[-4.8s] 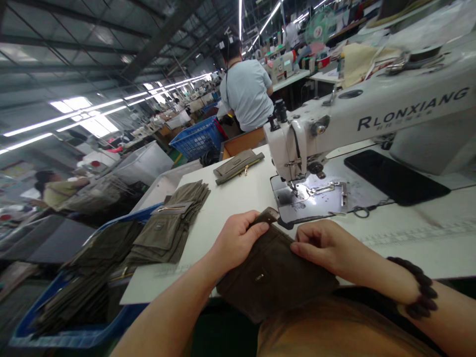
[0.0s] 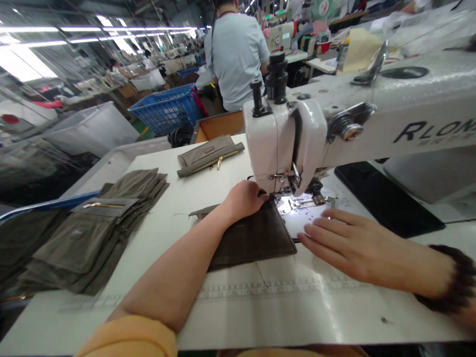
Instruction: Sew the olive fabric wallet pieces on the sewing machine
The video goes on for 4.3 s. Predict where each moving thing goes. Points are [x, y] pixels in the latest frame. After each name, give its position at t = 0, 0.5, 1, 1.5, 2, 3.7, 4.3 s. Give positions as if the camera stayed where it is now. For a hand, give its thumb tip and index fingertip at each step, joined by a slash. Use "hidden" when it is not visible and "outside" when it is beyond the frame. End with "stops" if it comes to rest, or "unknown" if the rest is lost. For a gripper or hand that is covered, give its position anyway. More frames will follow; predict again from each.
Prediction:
olive fabric wallet piece: [245, 236] [244, 236] [248, 235] [247, 235] [246, 232] [246, 221] [238, 215]
left hand: [267, 195]/[267, 192] [265, 195]/[266, 191] [269, 194]/[271, 190] [267, 197]/[275, 188] [268, 195]/[276, 186] unknown
right hand: [329, 247]/[308, 242] [286, 234]/[275, 230] [293, 235]/[280, 231] [294, 239]/[282, 233] [294, 241]/[280, 233] [288, 225]/[274, 219] [298, 220]/[302, 216]

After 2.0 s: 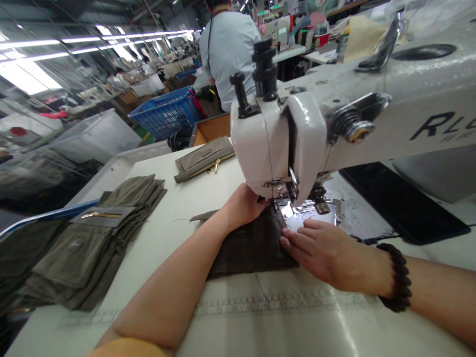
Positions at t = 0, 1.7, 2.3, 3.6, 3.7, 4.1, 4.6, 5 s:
olive fabric wallet piece: [245, 241] [246, 228] [237, 222] [239, 223] stops
right hand: [298, 251]/[282, 241] [290, 231]/[275, 225] [301, 226]/[306, 222] [301, 261]/[302, 260] [303, 265]/[307, 264] [300, 268]/[295, 255] [300, 268]/[298, 257] [306, 265]/[314, 261]

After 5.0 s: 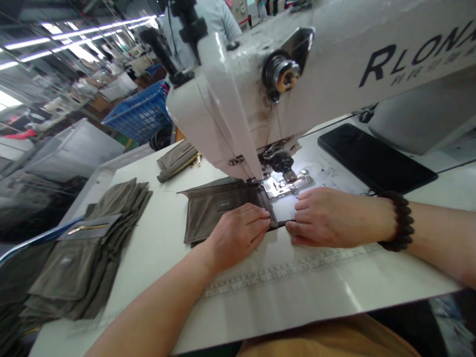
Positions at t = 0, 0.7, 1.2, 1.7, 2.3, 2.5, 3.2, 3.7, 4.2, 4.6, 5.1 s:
left hand: [268, 227]/[272, 226] [266, 226]/[274, 225] [265, 226]/[277, 226] [265, 227]/[275, 227] [262, 227]/[269, 228] [261, 225]/[267, 228] [261, 225]/[264, 228] [260, 225]/[263, 229] [261, 226]/[268, 228] [260, 229]/[272, 226] [262, 227]/[266, 217]
right hand: [291, 237]/[300, 232] [289, 235]/[288, 226] [289, 230]/[291, 225] [292, 226]/[292, 226] [290, 230]/[285, 228] [287, 227]/[282, 227] [286, 225]/[279, 228] [289, 227]/[280, 230] [290, 228]/[280, 229] [289, 227]/[280, 229] [289, 227]/[285, 226]

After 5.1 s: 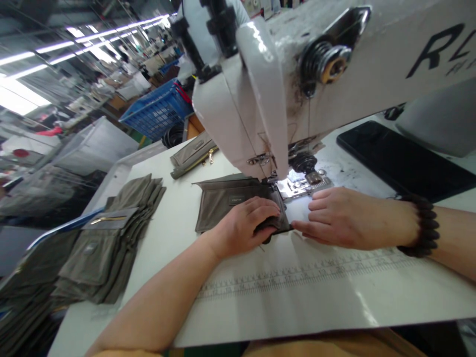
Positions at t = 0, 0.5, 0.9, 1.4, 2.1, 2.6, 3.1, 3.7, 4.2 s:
olive fabric wallet piece: [237, 204] [237, 205] [237, 205] [235, 204] [234, 196] [232, 187] [232, 186] stops
left hand: [276, 227]/[281, 217] [282, 230]/[283, 227] [284, 230]/[282, 230] [285, 229]/[286, 217] [279, 215]/[280, 208] [271, 205]/[275, 201] [268, 204]/[274, 197] [265, 196]/[272, 190] [264, 196]/[271, 189]
right hand: [306, 229]/[299, 228] [301, 232]/[296, 230] [306, 237]/[303, 232] [301, 242]/[294, 235] [299, 222]/[289, 219] [294, 212]/[283, 206] [292, 211]/[282, 202] stops

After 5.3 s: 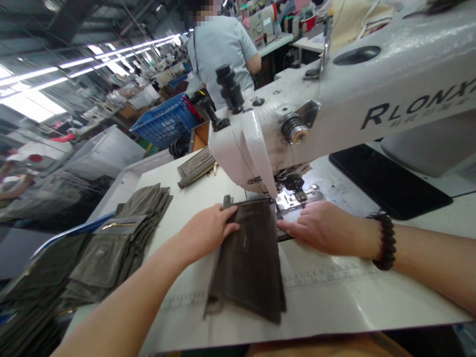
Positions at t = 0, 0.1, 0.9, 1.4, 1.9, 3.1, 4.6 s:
olive fabric wallet piece: [248, 258] [264, 266] [267, 267] [267, 272] [268, 268] [260, 263] [258, 262]
left hand: [236, 220]/[236, 208] [238, 232]/[237, 220] [265, 231]/[269, 213] [274, 241]/[280, 222] [278, 240]/[280, 221] [283, 322]/[297, 301] [286, 339]/[298, 302]
right hand: [296, 228]/[282, 224] [297, 231]/[289, 230] [300, 249]/[281, 241] [295, 255]/[295, 253] [299, 255]/[299, 256] [324, 327]/[314, 325] [327, 335]/[307, 326]

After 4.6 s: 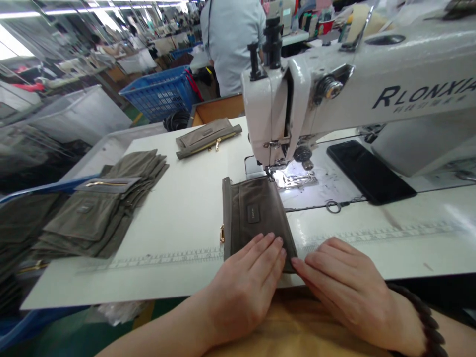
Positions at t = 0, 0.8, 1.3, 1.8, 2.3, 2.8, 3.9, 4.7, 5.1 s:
olive fabric wallet piece: [256, 222] [252, 197] [249, 181] [246, 169] [242, 162] [242, 163] [242, 209] stops
left hand: [276, 277]/[287, 255] [269, 234]/[278, 224] [264, 212]/[272, 203] [260, 199]/[268, 189] [259, 184]/[265, 177] [259, 179]/[263, 177] [276, 213]/[275, 202] [269, 231]/[277, 213] [275, 229]/[282, 216]
right hand: [310, 275]/[294, 270] [291, 239]/[289, 243] [285, 210]/[282, 213] [277, 202]/[274, 194] [276, 199]/[278, 201] [277, 201]/[275, 197] [283, 200]/[277, 199] [293, 225]/[285, 223] [292, 230]/[293, 231]

